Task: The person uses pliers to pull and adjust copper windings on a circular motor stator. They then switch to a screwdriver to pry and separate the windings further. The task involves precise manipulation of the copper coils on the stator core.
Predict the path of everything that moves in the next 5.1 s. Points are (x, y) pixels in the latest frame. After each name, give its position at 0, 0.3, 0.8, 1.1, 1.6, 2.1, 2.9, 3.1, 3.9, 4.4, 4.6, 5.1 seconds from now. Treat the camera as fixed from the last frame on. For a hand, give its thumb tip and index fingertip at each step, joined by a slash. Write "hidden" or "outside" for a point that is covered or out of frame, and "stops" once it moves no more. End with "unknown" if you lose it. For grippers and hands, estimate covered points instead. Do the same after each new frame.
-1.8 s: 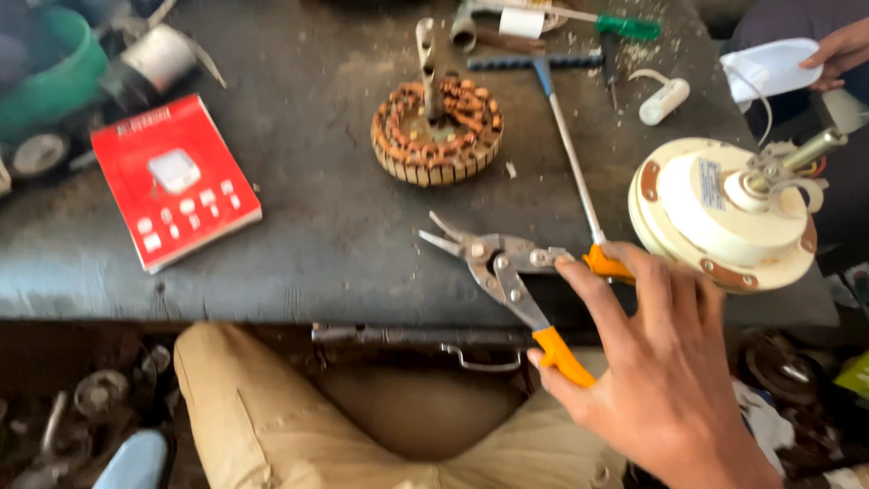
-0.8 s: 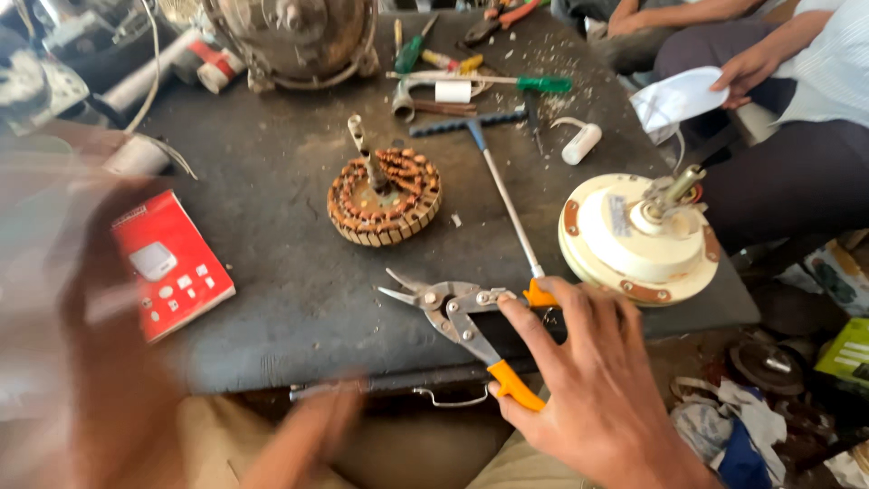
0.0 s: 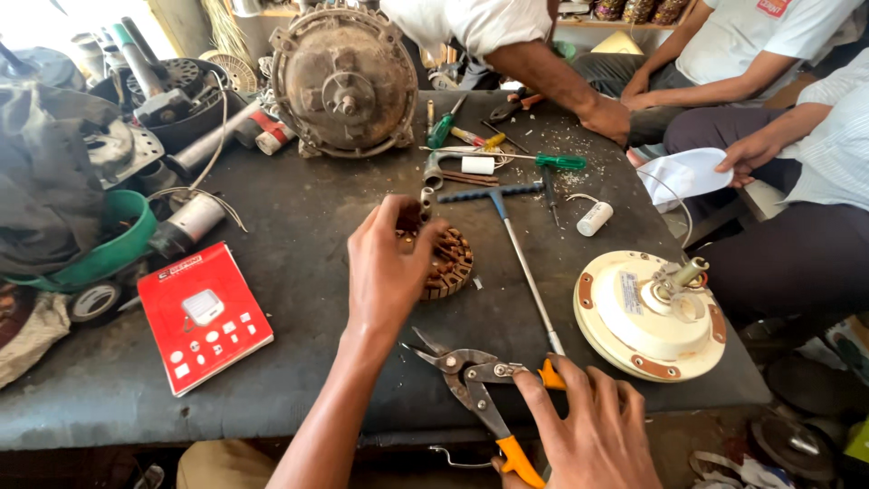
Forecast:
yellow-handled metal snips: (500, 397) (495, 394) (497, 394) (490, 392) (494, 395) (493, 393) (500, 441) (519, 443) (537, 419) (532, 433) (527, 431) (514, 459)
copper-wound motor stator with shaft: (434, 258) (422, 255) (426, 268) (420, 267) (420, 269) (409, 264) (419, 265) (421, 260) (428, 284) (430, 288) (429, 290) (418, 316)
bundle of cut copper wire: (449, 249) (449, 249) (449, 249) (429, 282) (428, 271) (309, 250) (272, 260) stops
left hand: (436, 218)/(414, 206) (401, 217)/(391, 202) (419, 249)/(410, 224) (435, 296)/(399, 255) (425, 297)/(402, 275) (308, 272)/(290, 259) (407, 324)/(428, 219) (426, 316)/(420, 213) (439, 339)/(416, 244) (444, 347)/(424, 256) (443, 351)/(422, 256) (429, 377)/(412, 282)
right hand: (514, 471)/(523, 365) (511, 459)/(522, 364) (512, 466)/(524, 361) (504, 449)/(522, 363) (501, 458)/(522, 363) (504, 458)/(524, 361) (527, 458)/(545, 417) (528, 466)/(543, 434) outside/(562, 456) outside/(552, 461) (536, 488)/(544, 452) outside/(543, 485)

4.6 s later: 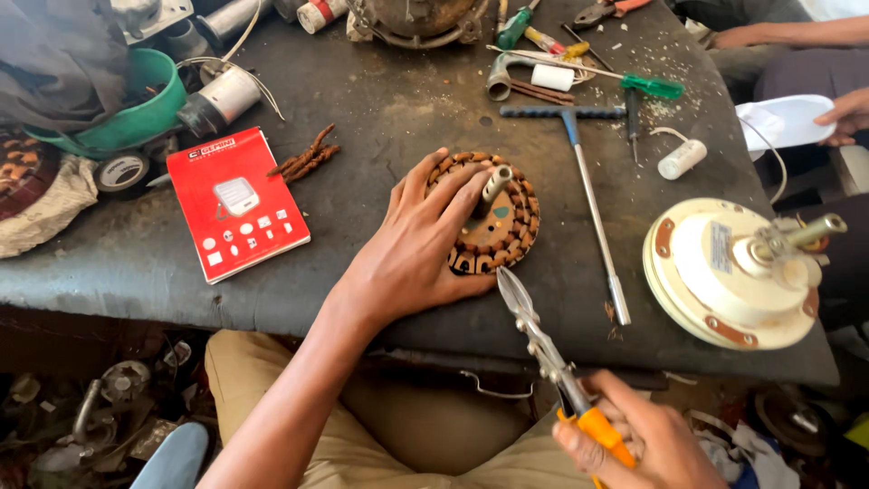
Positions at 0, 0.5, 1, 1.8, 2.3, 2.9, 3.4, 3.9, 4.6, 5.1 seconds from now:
yellow-handled metal snips: (559, 374) (540, 398) (539, 392) (520, 398) (509, 386) (501, 400) (488, 397) (499, 406) (497, 402) (491, 394)
copper-wound motor stator with shaft: (482, 215) (469, 241) (468, 247) (458, 258) (452, 258) (458, 265) (457, 259) stops
left hand: (490, 283)/(483, 174) (474, 308)/(471, 203) (474, 319)/(459, 209) (465, 330)/(458, 216) (458, 331)/(462, 213) (462, 333)/(457, 230) (453, 328)/(451, 228) (449, 330)/(455, 303) stops
right hand: (563, 429)/(572, 395) (543, 463)/(564, 424) (529, 445)/(559, 419) (497, 453)/(556, 410) (495, 430)/(534, 406) (485, 447)/(510, 419) (471, 442)/(494, 452) (482, 458)/(498, 449) (482, 441)/(503, 438) (480, 435)/(500, 438)

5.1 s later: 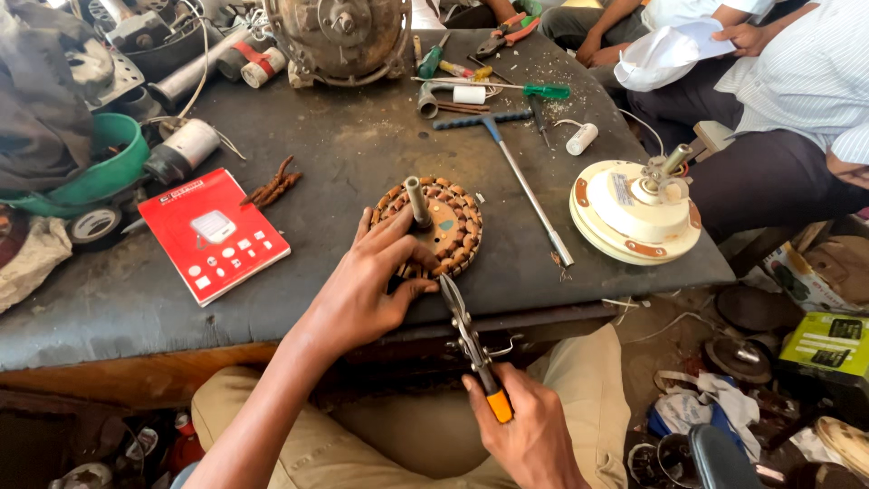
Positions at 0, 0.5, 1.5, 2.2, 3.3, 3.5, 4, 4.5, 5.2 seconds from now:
yellow-handled metal snips: (474, 349) (481, 353) (481, 361) (510, 371) (499, 361) (502, 361) (493, 354) (490, 351) (496, 373)
left hand: (429, 290)/(425, 265) (430, 292)/(423, 263) (430, 294)/(428, 265) (434, 338)/(431, 250) (435, 287)/(433, 264) stops
right hand: (472, 385)/(490, 385) (470, 389)/(491, 389) (470, 390)/(491, 396) (492, 398)/(497, 383) (491, 398)/(508, 394) (496, 399)/(510, 394) (490, 389)/(504, 386) (487, 385)/(500, 384) (490, 409)/(501, 399)

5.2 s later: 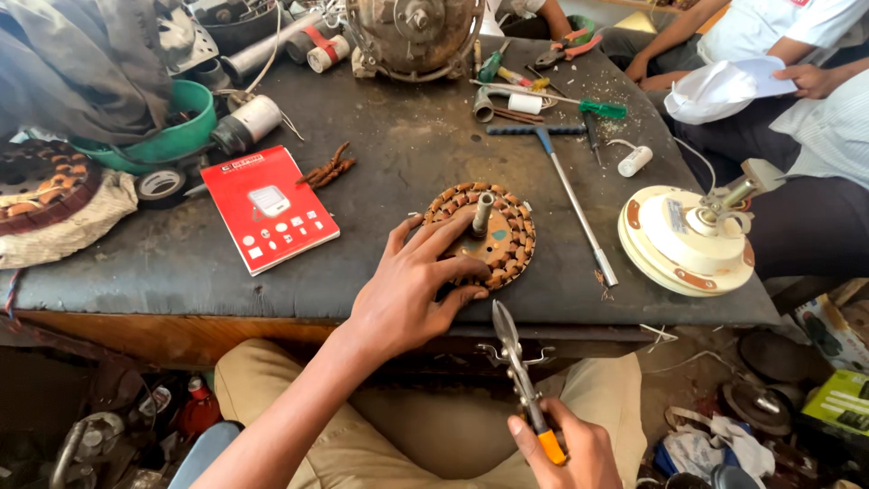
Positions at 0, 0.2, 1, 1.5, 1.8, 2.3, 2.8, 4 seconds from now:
yellow-handled metal snips: (524, 384) (526, 374) (527, 370) (532, 365) (529, 363) (518, 359) (527, 364) (519, 372)
right hand: (516, 419)/(526, 412) (516, 409)/(528, 407) (517, 405)/(531, 404) (524, 402)/(536, 397) (523, 408)/(532, 396) (510, 392)/(531, 392) (518, 398)/(533, 401) (508, 393)/(531, 396)

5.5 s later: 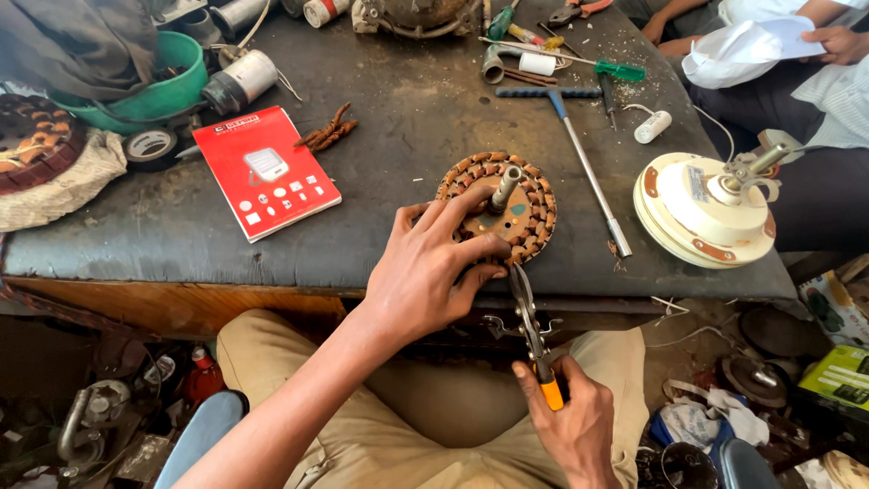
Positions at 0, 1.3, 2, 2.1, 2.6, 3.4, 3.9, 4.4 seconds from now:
yellow-handled metal snips: (534, 338) (562, 338) (542, 338) (541, 337) (538, 334) (538, 343) (533, 342) (529, 338)
right hand: (517, 367)/(551, 390) (543, 364)/(603, 356) (535, 366)/(554, 372) (535, 367)/(553, 370) (533, 367)/(556, 381) (532, 374)/(546, 400) (529, 370)/(542, 380) (528, 368)/(541, 385)

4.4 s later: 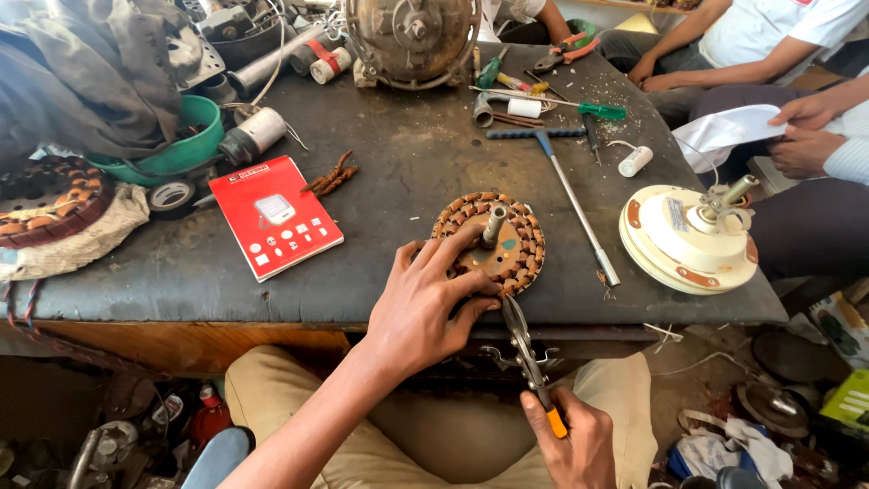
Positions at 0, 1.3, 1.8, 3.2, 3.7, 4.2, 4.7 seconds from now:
left hand: (488, 310)/(490, 289) (487, 313)/(492, 293) (486, 315)/(490, 295) (485, 314)/(491, 297) (479, 314)/(491, 299) (484, 317)/(492, 296) (469, 313)/(488, 297)
right hand: (529, 395)/(544, 412) (533, 402)/(553, 414) (532, 399)/(549, 410) (535, 411)/(533, 403) (547, 431)/(531, 403) (532, 406)/(543, 424) (551, 428)/(550, 411)

